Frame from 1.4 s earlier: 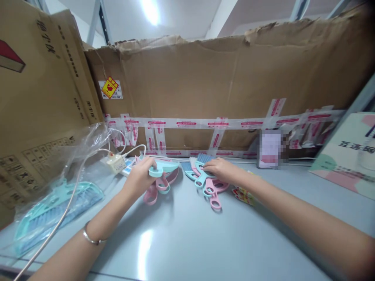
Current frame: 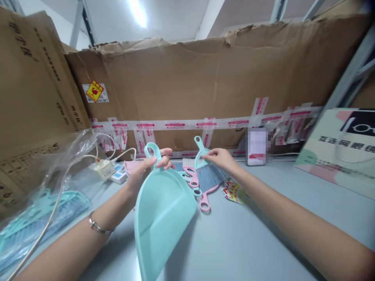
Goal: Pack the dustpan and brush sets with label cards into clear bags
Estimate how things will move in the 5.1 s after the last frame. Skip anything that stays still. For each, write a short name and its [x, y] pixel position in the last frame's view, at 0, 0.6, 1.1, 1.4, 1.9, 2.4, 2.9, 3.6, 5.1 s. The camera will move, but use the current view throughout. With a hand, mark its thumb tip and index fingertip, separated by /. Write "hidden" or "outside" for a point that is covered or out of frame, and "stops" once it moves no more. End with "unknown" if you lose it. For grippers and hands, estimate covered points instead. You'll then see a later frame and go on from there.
teal dustpan: [163, 209] [168, 209] [178, 201] [179, 205] [177, 205] [176, 207] [175, 206] [181, 209] [176, 208]
teal brush with blue bristles: [207, 166] [201, 167] [201, 167] [203, 168] [217, 154] [172, 211] [171, 211] [175, 212] [171, 211]
green and yellow label card: [239, 189] [239, 189] [239, 189] [239, 189] [239, 189] [239, 189] [239, 189] [239, 189] [284, 213]
left hand: [156, 160]/[169, 153] [163, 162]/[173, 152] [164, 191]/[169, 183] [166, 193]/[170, 186] [165, 192]/[169, 184] [167, 187]/[173, 186] [171, 197]/[173, 189] [172, 199]/[171, 198] [170, 206]/[172, 189]
right hand: [202, 157]/[207, 159] [181, 178]/[183, 181] [200, 153]/[202, 155] [200, 161]/[201, 159] [222, 138]/[221, 136] [189, 180]/[182, 175] [185, 179]/[186, 170] [174, 173]/[175, 174] [262, 199]/[273, 195]

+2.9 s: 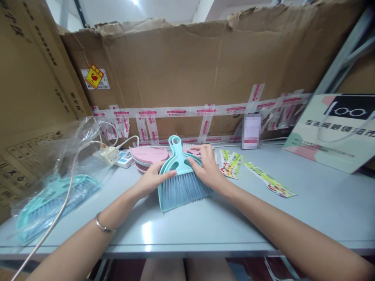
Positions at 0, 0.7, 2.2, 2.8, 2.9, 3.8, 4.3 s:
teal dustpan: [181, 180] [186, 182] [182, 181] [183, 178] [182, 172] [177, 164] [178, 164]
teal brush with blue bristles: [182, 176] [185, 178] [181, 177] [182, 174] [180, 166] [175, 159] [175, 158]
green and yellow label card: [269, 180] [269, 180] [271, 182] [246, 162] [259, 142] [185, 162] [185, 160]
left hand: [178, 171]/[178, 166] [178, 173]/[176, 174] [177, 179]/[176, 167] [175, 174]/[175, 162] [173, 168]/[171, 156] [176, 167]/[165, 152] [177, 167]/[167, 151]
right hand: [189, 157]/[189, 150] [178, 154]/[179, 154] [253, 174]/[263, 170] [247, 153]/[254, 154] [257, 138]/[260, 145] [194, 156]/[205, 162] [188, 162]/[187, 158]

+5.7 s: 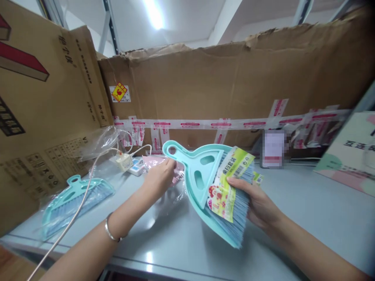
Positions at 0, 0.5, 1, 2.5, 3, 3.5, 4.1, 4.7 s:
teal dustpan: [212, 188] [215, 196] [214, 195] [208, 197] [221, 184] [223, 181] [225, 180] [214, 177]
teal brush with blue bristles: [213, 183] [215, 191] [213, 189] [208, 189] [218, 179] [220, 176] [222, 175] [211, 173]
green and yellow label card: [230, 183] [223, 190] [223, 192] [220, 201] [231, 190] [231, 188] [234, 183] [221, 183]
clear plastic bag: [170, 187] [167, 184] [186, 161] [204, 183] [212, 171] [216, 173] [221, 175] [213, 172]
left hand: [169, 170]/[172, 171] [168, 176]/[171, 174] [185, 164]/[187, 166] [203, 188]/[202, 193] [187, 164]/[186, 169] [195, 178]/[194, 194] [212, 195]/[211, 201] [219, 200]/[212, 190]
right hand: [227, 178]/[219, 167] [222, 184]/[217, 179] [222, 185]/[217, 175] [215, 187]/[212, 184] [226, 180]/[226, 177] [229, 178]/[229, 174] [232, 175]/[232, 172] [221, 176]/[219, 174]

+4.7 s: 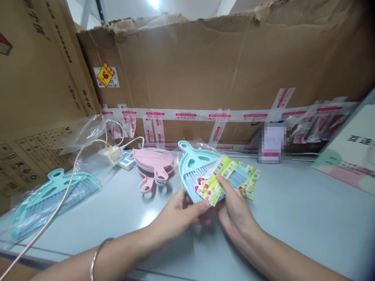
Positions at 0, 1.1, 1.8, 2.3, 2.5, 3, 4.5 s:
teal dustpan: [208, 173] [194, 174] [200, 177] [199, 178] [199, 180] [203, 183] [197, 201]
teal brush with blue bristles: [205, 169] [192, 168] [199, 171] [197, 172] [198, 174] [201, 178] [196, 195]
green and yellow label card: [216, 180] [195, 184] [195, 178] [198, 177] [200, 180] [203, 183] [198, 208]
clear plastic bag: [208, 169] [193, 168] [199, 172] [199, 177] [199, 182] [203, 190] [198, 208]
left hand: [212, 201]/[206, 188] [179, 177]/[178, 178] [187, 185]/[185, 177] [190, 187]/[188, 175] [189, 199]/[187, 188] [190, 216]/[183, 226] [176, 221]/[173, 233]
right hand: [216, 173]/[214, 169] [225, 171]/[221, 172] [214, 176]/[210, 175] [221, 194]/[216, 185] [221, 195]/[222, 196] [226, 203]/[231, 214] [231, 222]/[221, 217]

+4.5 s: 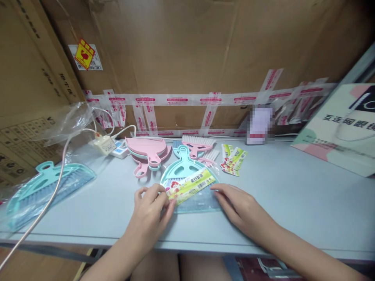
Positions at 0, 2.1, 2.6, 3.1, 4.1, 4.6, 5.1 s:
teal dustpan: [189, 181] [318, 170] [324, 170] stops
teal brush with blue bristles: [187, 176] [315, 165] [321, 165] stops
green and yellow label card: [189, 186] [320, 169] [327, 168] stops
clear plastic bag: [190, 187] [322, 171] [330, 174] stops
pink dustpan: [148, 148] [148, 148] [144, 147] [120, 128] [175, 150] [179, 157] [182, 166]
pink brush with white bristles: [198, 144] [198, 144] [198, 144] [198, 144] [205, 144] [208, 145] [248, 127]
left hand: [169, 198]/[167, 208] [143, 177]/[144, 167] [152, 166]/[145, 166] [90, 106]/[71, 77] [166, 146]/[165, 140] [167, 149]/[168, 144] [169, 157]/[171, 149]
right hand: [218, 195]/[210, 192] [331, 169]/[354, 176] unknown

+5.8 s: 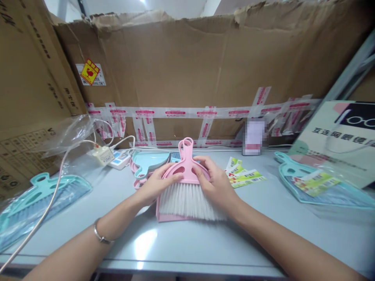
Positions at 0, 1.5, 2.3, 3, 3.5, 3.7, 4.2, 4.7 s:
pink dustpan: [187, 188] [184, 182] [178, 182] [177, 177] [177, 177] [177, 175] [176, 171] [176, 171]
pink brush with white bristles: [190, 183] [184, 177] [177, 175] [176, 172] [176, 172] [176, 170] [174, 164] [175, 165]
green and yellow label card: [247, 180] [247, 180] [247, 180] [247, 180] [249, 162] [250, 151] [177, 180] [184, 173]
left hand: [183, 174]/[184, 166] [179, 162]/[178, 164] [171, 158]/[170, 163] [170, 159]/[170, 157] [171, 159]/[171, 158] [169, 157]/[169, 157] [171, 158]/[170, 159] [177, 168]/[172, 159]
right hand: [195, 166]/[192, 161] [182, 156]/[189, 163] [249, 166]/[254, 163] [256, 178]/[256, 171] unknown

